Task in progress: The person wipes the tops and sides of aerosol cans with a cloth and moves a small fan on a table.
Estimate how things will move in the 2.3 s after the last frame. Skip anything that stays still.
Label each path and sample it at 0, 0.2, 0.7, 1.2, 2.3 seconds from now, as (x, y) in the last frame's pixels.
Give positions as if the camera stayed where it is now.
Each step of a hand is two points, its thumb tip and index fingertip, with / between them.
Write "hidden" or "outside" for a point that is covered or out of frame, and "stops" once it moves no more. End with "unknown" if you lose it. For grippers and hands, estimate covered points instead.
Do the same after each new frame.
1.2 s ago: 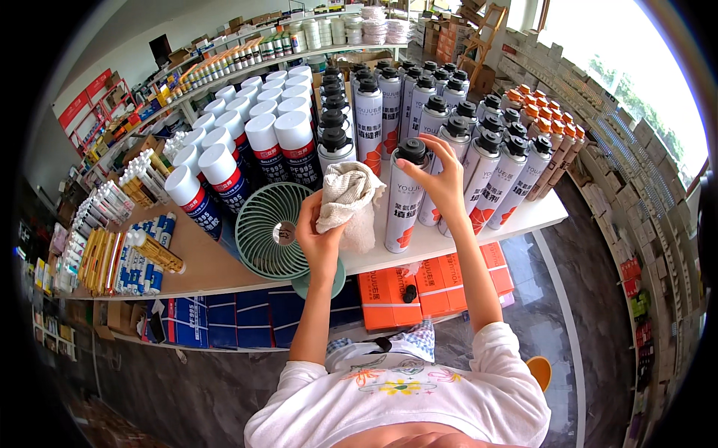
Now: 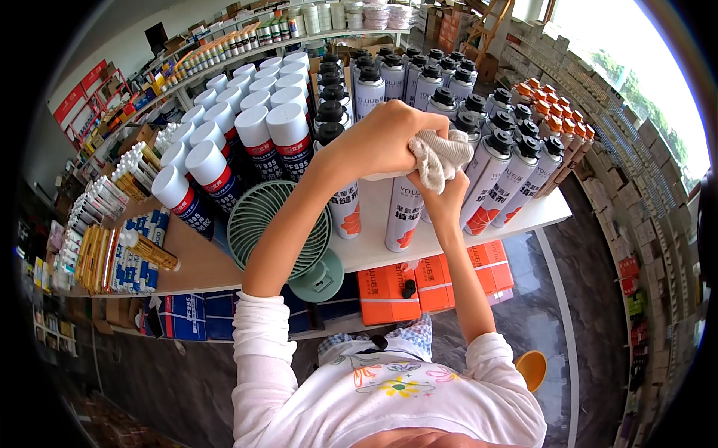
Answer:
crumpled off-white cloth: (435, 157) (429, 138) (436, 148) (432, 157) (383, 106)
left hand: (420, 159)/(437, 141) (423, 143)/(429, 122) (427, 147)/(438, 126) (426, 162)/(437, 137) (381, 111)/(377, 80)

